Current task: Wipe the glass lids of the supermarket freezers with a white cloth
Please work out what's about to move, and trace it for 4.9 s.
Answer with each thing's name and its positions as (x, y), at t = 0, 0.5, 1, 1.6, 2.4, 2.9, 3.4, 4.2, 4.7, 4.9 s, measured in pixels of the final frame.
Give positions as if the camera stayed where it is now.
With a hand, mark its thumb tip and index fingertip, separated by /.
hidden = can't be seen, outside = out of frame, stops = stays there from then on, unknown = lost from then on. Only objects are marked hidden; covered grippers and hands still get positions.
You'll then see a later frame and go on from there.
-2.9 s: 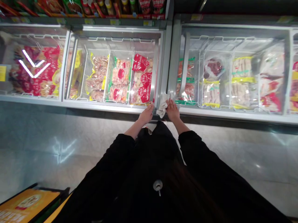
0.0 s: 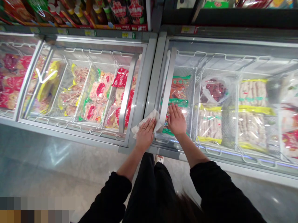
white cloth: (147, 123) (146, 125) (147, 116) (149, 106) (150, 95) (150, 98) (150, 91) (151, 84) (154, 74) (154, 66)
left hand: (151, 133)/(157, 120) (151, 136)/(159, 125) (154, 125)/(158, 116) (155, 114)/(159, 105) (155, 101)/(162, 89) (157, 104)/(160, 96) (158, 96)/(163, 89) (160, 89)/(166, 82) (162, 78)/(166, 72) (163, 69)/(167, 64)
right hand: (169, 116)/(169, 106) (170, 117)/(169, 105) (172, 96)/(174, 87) (172, 97)/(174, 87) (172, 97)/(173, 87) (172, 97)/(172, 86) (172, 98)/(172, 87) (174, 89)/(175, 76) (175, 76)/(177, 63) (175, 76)/(177, 63)

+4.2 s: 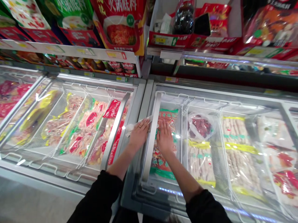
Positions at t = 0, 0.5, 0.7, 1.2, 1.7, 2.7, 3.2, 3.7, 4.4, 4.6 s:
white cloth: (138, 126) (142, 117) (142, 109) (143, 107) (142, 107) (147, 89) (148, 88) (138, 125) (132, 153) (128, 166)
left hand: (146, 132)/(153, 125) (149, 121)/(153, 114) (150, 112)/(154, 107) (150, 112)/(154, 106) (149, 111)/(154, 106) (153, 93)/(157, 89) (153, 92)/(158, 88) (147, 132)/(152, 126) (141, 161)/(146, 152) (138, 175)/(144, 165)
right hand: (160, 132)/(161, 120) (161, 119)/(162, 108) (161, 118)/(162, 108) (161, 118)/(163, 110) (161, 119)/(161, 109) (164, 103)/(164, 95) (164, 103)/(163, 95) (164, 103)/(165, 96) (159, 141)/(163, 130) (158, 153)/(162, 142)

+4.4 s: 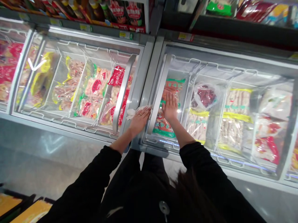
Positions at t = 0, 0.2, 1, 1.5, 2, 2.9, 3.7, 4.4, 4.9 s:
white cloth: (138, 113) (136, 123) (141, 145) (150, 147) (160, 145) (164, 147) (164, 150) (164, 141) (161, 142)
left hand: (146, 119)/(151, 113) (144, 129)/(148, 123) (147, 151)/(155, 147) (140, 136)/(144, 127) (147, 133)/(148, 124) stops
right hand: (164, 103)/(168, 94) (162, 113)/(166, 104) (159, 143)/(159, 132) (141, 147)/(141, 138) (151, 145)/(155, 134) (157, 150)/(156, 142) (157, 150)/(161, 143) (159, 146)/(163, 136) (161, 143)/(163, 132)

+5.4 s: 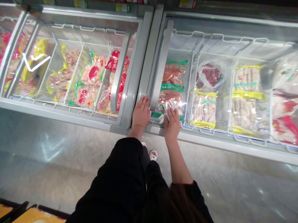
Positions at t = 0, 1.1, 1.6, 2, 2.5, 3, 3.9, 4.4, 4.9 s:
white cloth: (167, 116) (167, 108) (172, 103) (172, 107) (168, 108) (168, 104) (177, 84) stops
left hand: (148, 109)/(150, 99) (149, 108)/(149, 99) (149, 108)/(150, 98) (148, 109)/(151, 95) (148, 108)/(147, 95) (158, 84)/(164, 74) stops
right hand: (166, 116)/(166, 108) (168, 106)/(167, 103) (171, 106)/(168, 99) (169, 114)/(167, 102) (167, 114)/(163, 103) (168, 109)/(164, 99) (172, 90)/(174, 79) (176, 86)/(177, 77) (175, 89)/(175, 77)

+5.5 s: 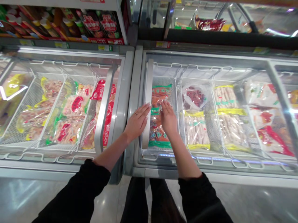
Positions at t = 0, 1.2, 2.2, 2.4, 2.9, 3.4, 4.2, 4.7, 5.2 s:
white cloth: (164, 105) (159, 94) (163, 90) (159, 91) (158, 87) (158, 81) (162, 87) (159, 85) (159, 77)
left hand: (147, 117)/(153, 106) (148, 95)/(153, 86) (148, 95)/(153, 86) (148, 95)/(153, 86) (150, 79)/(154, 71) (150, 78)/(154, 70) (149, 77)/(154, 69) (149, 78)/(156, 66) (149, 78)/(155, 68)
right hand: (163, 112)/(160, 101) (157, 101)/(152, 92) (164, 96)/(157, 87) (158, 99)/(152, 91) (158, 93)/(152, 85) (158, 87)/(152, 78) (164, 94)/(157, 85) (161, 92)/(153, 83) (160, 84)/(153, 76)

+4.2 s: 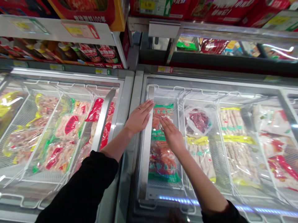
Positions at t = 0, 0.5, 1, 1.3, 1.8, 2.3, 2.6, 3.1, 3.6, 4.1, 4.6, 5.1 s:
white cloth: (164, 121) (160, 118) (161, 109) (165, 101) (164, 102) (167, 103) (161, 100) (159, 91) (159, 87) (160, 83) (160, 80) (161, 79)
left hand: (150, 114)/(155, 104) (149, 114)/(157, 102) (149, 114)/(156, 103) (149, 114)/(155, 104) (149, 114)/(157, 103) (149, 108)/(155, 98) (152, 94)/(156, 87) (151, 93)/(156, 87) (151, 94)/(156, 86) (151, 94)/(157, 84) stops
right hand: (166, 129)/(158, 119) (162, 126)/(154, 116) (161, 117)/(154, 108) (165, 104)/(160, 96) (163, 106)/(158, 98) (167, 107)/(161, 98) (162, 105)/(156, 96) (159, 98)/(152, 89) (159, 92)/(153, 85) (160, 87)/(155, 79) (160, 84)/(154, 76) (162, 83)/(158, 75)

